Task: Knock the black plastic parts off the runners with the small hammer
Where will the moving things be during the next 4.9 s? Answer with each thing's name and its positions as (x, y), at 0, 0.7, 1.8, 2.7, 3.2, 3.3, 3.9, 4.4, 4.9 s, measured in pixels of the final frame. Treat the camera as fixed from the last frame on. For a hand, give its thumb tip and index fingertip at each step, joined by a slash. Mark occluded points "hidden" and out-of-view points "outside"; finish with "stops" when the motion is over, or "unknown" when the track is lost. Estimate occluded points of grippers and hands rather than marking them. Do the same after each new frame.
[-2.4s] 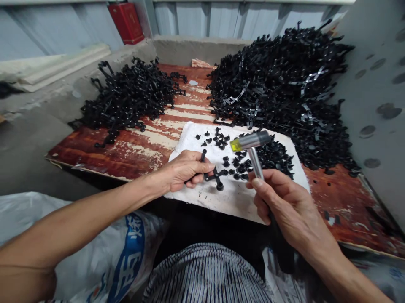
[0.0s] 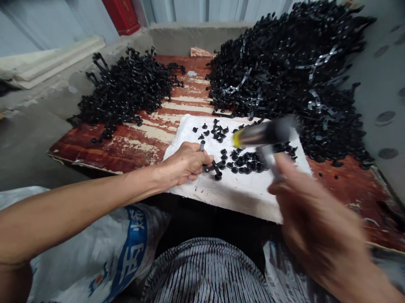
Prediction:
small hammer with yellow tip: (264, 166) (280, 175) (278, 174) (257, 152) (244, 156) (252, 153) (244, 157) (255, 160) (274, 162)
black plastic cross-linked runner: (211, 165) (213, 174) (212, 173) (211, 171) (212, 170) (212, 171) (215, 179) (217, 160) (213, 162)
left hand: (211, 160)/(208, 160) (219, 160)/(213, 164) (221, 160)/(211, 171) (219, 160)/(209, 167) (220, 160)/(210, 167) (219, 161)/(210, 168) (226, 170)/(212, 175) (214, 146)/(204, 158) (217, 157)/(213, 161)

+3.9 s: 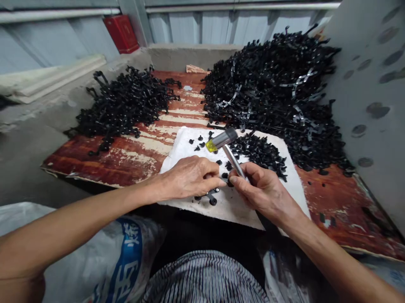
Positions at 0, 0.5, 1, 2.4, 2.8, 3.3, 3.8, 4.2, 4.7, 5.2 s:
small hammer with yellow tip: (238, 169) (248, 172) (265, 174) (267, 177) (266, 177) (270, 159) (241, 162) (284, 162) (282, 167) (287, 166)
black plastic cross-linked runner: (212, 190) (213, 172) (208, 174) (208, 173) (208, 172) (207, 171) (208, 172) (166, 109) (139, 103) (139, 103)
left hand: (222, 182)/(208, 187) (210, 159)/(201, 171) (213, 169)/(209, 173) (216, 168)/(211, 174) (217, 170)/(209, 174) (216, 171)/(206, 173) (216, 171)/(206, 173) (161, 105)/(159, 106) (217, 129)/(224, 131) (225, 103)/(217, 113)
right hand: (230, 176)/(232, 182) (235, 176)/(235, 180) (248, 177)/(249, 179) (251, 179)/(255, 180) (254, 178)/(254, 182) (268, 173)/(257, 140) (250, 179)/(238, 158) (284, 161)/(274, 149) (282, 165)/(271, 164) (283, 166)/(273, 166)

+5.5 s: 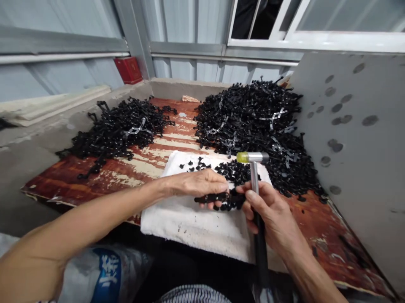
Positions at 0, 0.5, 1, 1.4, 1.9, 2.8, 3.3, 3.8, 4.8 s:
small hammer with yellow tip: (255, 188) (239, 199) (237, 205) (221, 208) (209, 185) (223, 190) (230, 192) (253, 202) hidden
black plastic cross-linked runner: (218, 197) (207, 208) (201, 209) (193, 201) (177, 188) (175, 192) (175, 193) (174, 193) (183, 212)
left hand: (239, 188)/(222, 198) (211, 201)/(202, 216) (200, 204)/(197, 227) (195, 198)/(193, 208) (184, 184)/(178, 189) (177, 187)/(176, 192) (177, 187)/(177, 192) (178, 187)/(176, 192) (194, 207)/(191, 210)
right hand: (245, 191)/(246, 191) (220, 199)/(229, 206) (218, 204)/(226, 208) (204, 208)/(212, 214) (197, 187)/(204, 188) unknown

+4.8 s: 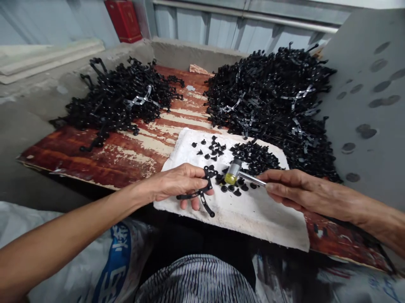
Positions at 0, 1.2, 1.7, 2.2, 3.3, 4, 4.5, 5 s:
small hammer with yellow tip: hidden (228, 169) (247, 176) (248, 178) (263, 198) stops
black plastic cross-linked runner: (202, 190) (185, 181) (181, 183) (180, 184) (185, 188) stops
left hand: (215, 186)/(209, 189) (198, 172)/(190, 177) (194, 173)/(189, 179) (191, 174)/(187, 180) (199, 178)/(190, 189) (200, 178)/(194, 188) stops

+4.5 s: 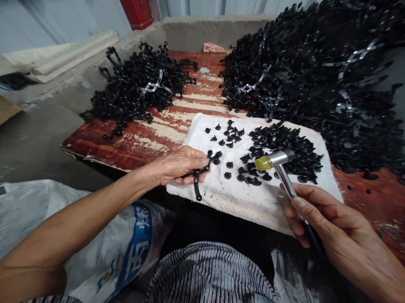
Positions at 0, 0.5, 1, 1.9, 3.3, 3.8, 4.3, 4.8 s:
small hammer with yellow tip: (290, 189) (290, 189) (290, 190) (290, 190) (261, 161) (235, 158) (241, 152) (249, 146)
black plastic cross-linked runner: (197, 173) (197, 172) (198, 172) (202, 176) (203, 177) (203, 176) (204, 177) (205, 181)
left hand: (214, 164)/(207, 174) (216, 164)/(208, 174) (213, 163)/(205, 174) (211, 163)/(209, 176) (210, 166)/(208, 178) (210, 167)/(208, 180) (210, 167)/(207, 180) (218, 172)/(210, 181)
right hand: (288, 195)/(286, 202) (289, 195)/(286, 198) (286, 195)/(287, 202) (291, 198)/(287, 204) (272, 187)/(252, 148) (269, 188)/(238, 154) unknown

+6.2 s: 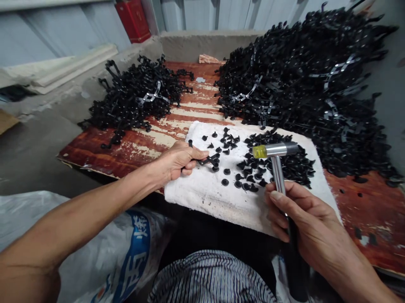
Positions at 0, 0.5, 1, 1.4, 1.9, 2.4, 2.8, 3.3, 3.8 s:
small hammer with yellow tip: (280, 185) (280, 187) (262, 175) (260, 158) (233, 163) (276, 157) (285, 185) stops
black plastic cross-linked runner: (204, 159) (203, 159) (204, 160) (204, 160) (203, 161) (201, 154) (210, 162) stops
left hand: (207, 155)/(202, 157) (208, 156)/(203, 156) (208, 155)/(202, 155) (209, 156)/(200, 155) (212, 157)/(200, 155) (206, 148)/(204, 153) (217, 152)/(208, 160) (217, 153)/(209, 157) (221, 152)/(208, 157)
right hand: (269, 190)/(266, 192) (271, 192)/(268, 194) (264, 188)/(253, 163) (265, 177)/(252, 137) (249, 183)/(239, 154) (274, 168)/(266, 143) (290, 194)/(279, 172) (287, 191)/(279, 170) (286, 192)/(280, 170)

